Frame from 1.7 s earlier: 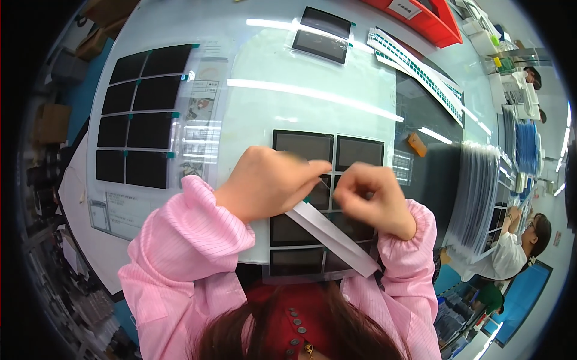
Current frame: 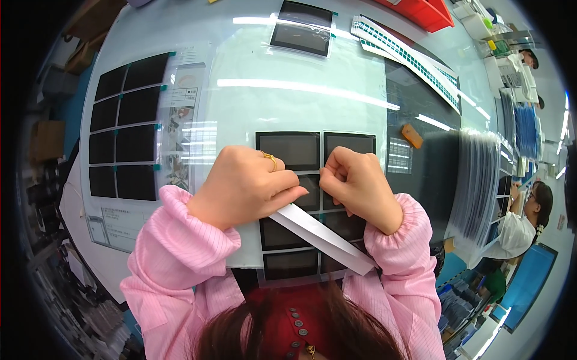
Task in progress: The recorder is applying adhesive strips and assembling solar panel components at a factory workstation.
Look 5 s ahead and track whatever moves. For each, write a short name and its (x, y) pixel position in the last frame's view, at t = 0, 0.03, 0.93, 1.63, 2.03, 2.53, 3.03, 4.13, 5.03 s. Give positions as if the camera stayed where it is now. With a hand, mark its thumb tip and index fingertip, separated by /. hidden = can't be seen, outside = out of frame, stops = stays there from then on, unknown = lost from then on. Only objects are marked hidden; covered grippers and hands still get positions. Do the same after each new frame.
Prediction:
white backing strip with green tabs: (317, 234) (317, 235) (320, 234) (348, 228) (374, 223) (379, 221) (376, 220) (374, 214) (377, 223)
left hand: (297, 191)/(289, 182) (297, 193)/(289, 185) (284, 171)/(308, 160) (306, 153)/(331, 130) (352, 156)/(361, 143) (351, 151)/(364, 140) (346, 144)/(363, 130) (348, 152)/(330, 157) (347, 191)/(345, 183)
right hand: (321, 173)/(331, 180) (321, 172)/(331, 180) (314, 171)/(347, 177) (372, 137)/(379, 137) (374, 146)/(379, 133) (367, 147)/(373, 145) (366, 143)/(373, 140) (380, 174)/(382, 176) (376, 135)/(374, 144)

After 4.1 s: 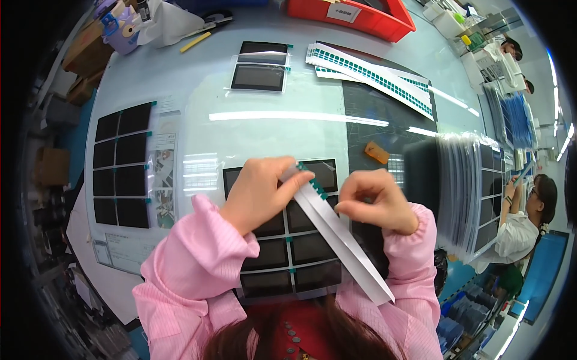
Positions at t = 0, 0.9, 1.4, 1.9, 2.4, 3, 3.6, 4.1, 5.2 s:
white backing strip with green tabs: (339, 234) (345, 242) (347, 246) (345, 253) (350, 261) (308, 246) (288, 233) (288, 232) (298, 237)
left hand: (308, 178)/(293, 184) (314, 214)/(309, 207) (314, 219)/(311, 211) (309, 234)/(305, 227) (310, 235)/(309, 226) (278, 220)/(277, 216) (257, 190)/(249, 190) (260, 192)/(250, 191) (263, 198)/(256, 197)
right hand: (339, 195)/(343, 197) (340, 158)/(340, 166) (339, 158)/(341, 167) (337, 158)/(341, 167) (306, 249)/(293, 170) (309, 174)/(313, 139) (280, 183)/(285, 180) (284, 208)/(291, 205) (295, 157)/(301, 166)

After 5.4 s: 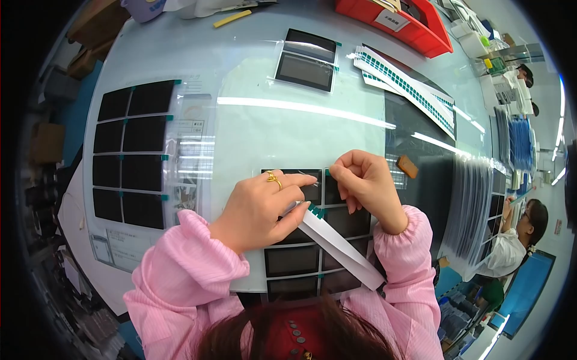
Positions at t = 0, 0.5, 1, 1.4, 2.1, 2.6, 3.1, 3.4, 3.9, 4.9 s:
white backing strip with green tabs: (336, 245) (338, 245) (336, 245) (336, 251) (330, 252) (327, 245) (313, 221) (419, 160) (419, 153) (411, 147)
clear sheet of eight black panels: (322, 243) (322, 243) (322, 243) (322, 243) (322, 243) (322, 243) (322, 243) (327, 242) (355, 295) (119, 167)
green adhesive tab: (376, 173) (376, 173) (376, 173) (376, 173) (376, 173) (376, 173) (376, 173) (379, 171) (413, 212) hidden
green adhesive tab: (328, 172) (325, 172) hidden hidden (326, 174) (326, 174) (326, 174) (332, 173) (360, 233) hidden
left hand: (298, 207)/(293, 204) (297, 207)/(293, 205) (295, 208)/(292, 206) (298, 210)/(296, 208) (292, 207)/(286, 209) (282, 192)/(276, 193) (242, 156)/(245, 162) (314, 244)/(320, 207) (290, 298)/(335, 281) (119, 207)/(130, 190)
right hand: (331, 167)/(334, 175) (327, 169)/(329, 176) (326, 170)/(330, 176) (324, 166)/(330, 175) (317, 170)/(344, 126) (295, 150)/(328, 109) (315, 233)/(311, 208) (423, 137)/(407, 138) (426, 134)/(414, 137) (414, 134)/(404, 139)

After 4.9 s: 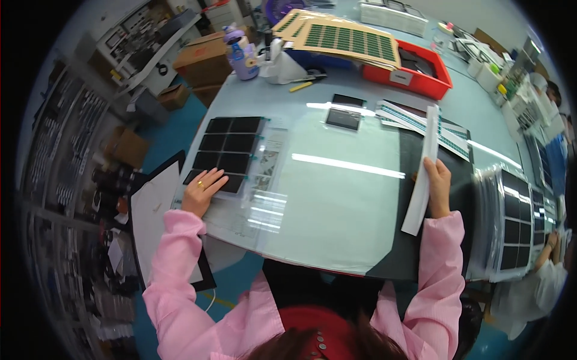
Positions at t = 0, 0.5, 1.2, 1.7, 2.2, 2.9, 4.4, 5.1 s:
white backing strip with green tabs: (426, 169) (440, 171) (419, 243) (430, 225) (419, 182) (422, 181) (333, 99) (391, 281)
bundle of black panel sheets: hidden (521, 222) (521, 222) (521, 222) (521, 222) (514, 219) (352, 204) (348, 204)
left hand: (209, 186)/(223, 176) (219, 203)/(221, 176) (370, 223)/(386, 202) (362, 203)/(359, 202) (354, 187)/(352, 191) (356, 186)/(355, 189) (301, 130)/(311, 130) (367, 246)/(365, 240)
right hand: (426, 158)/(421, 164) (439, 173)/(434, 179) (417, 244)/(421, 245) (458, 246)/(468, 236) (478, 271)/(511, 245) (503, 265)/(521, 252) (339, 262)/(332, 249) (415, 226)/(412, 243)

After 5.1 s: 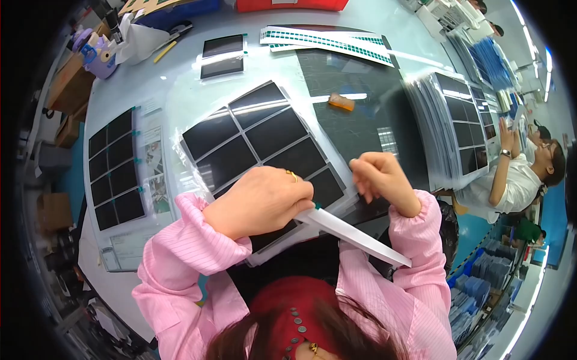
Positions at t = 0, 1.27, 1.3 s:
small orange scraper: (341, 103) (357, 155) (358, 157)
left hand: (305, 205)/(300, 199) (313, 197)/(322, 174) (313, 198)/(323, 175)
right hand: (354, 159)/(357, 179) (353, 157)/(354, 138) (353, 162)/(354, 141)

